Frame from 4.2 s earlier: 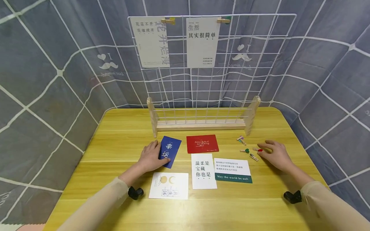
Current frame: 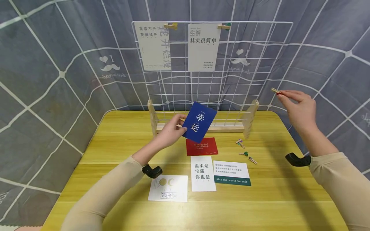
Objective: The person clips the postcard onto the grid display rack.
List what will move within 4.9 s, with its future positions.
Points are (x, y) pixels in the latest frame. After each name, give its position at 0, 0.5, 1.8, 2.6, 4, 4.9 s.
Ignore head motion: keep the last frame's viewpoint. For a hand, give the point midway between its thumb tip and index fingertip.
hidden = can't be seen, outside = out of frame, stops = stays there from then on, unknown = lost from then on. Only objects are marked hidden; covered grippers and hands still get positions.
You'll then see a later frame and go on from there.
dark blue postcard: (198, 123) (217, 106) (249, 56) (253, 51) stops
wooden clothespin with red heart: (277, 92) (273, 70) (286, 33) (287, 31) (278, 30) (276, 29)
left hand: (185, 124) (202, 108) (231, 62) (235, 50) stops
right hand: (278, 94) (274, 71) (286, 35) (289, 33) (281, 31) (279, 30)

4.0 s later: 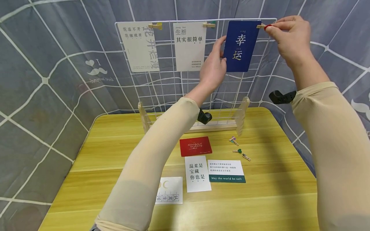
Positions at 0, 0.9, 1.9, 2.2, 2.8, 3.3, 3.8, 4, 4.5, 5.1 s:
left hand: (223, 47) (224, 46) (224, 46) (224, 45) (224, 45) (224, 47) (224, 47) (223, 47) (218, 50) (216, 59)
right hand: (266, 27) (264, 27) (264, 26) (264, 26) (264, 26) (264, 26) (264, 26) (264, 27) (264, 30) (271, 36)

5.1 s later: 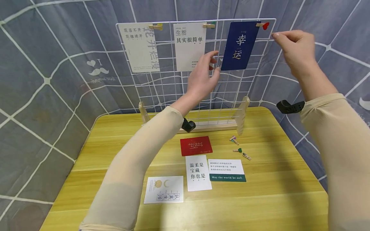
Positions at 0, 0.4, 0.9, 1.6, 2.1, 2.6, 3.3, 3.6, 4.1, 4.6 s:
left hand: (216, 60) (209, 82) (197, 101) (188, 122) (183, 135) (180, 141) (180, 145) (181, 145) (179, 147) (177, 148)
right hand: (271, 36) (267, 57) (251, 95) (242, 126) (239, 142) (240, 148) (237, 148) stops

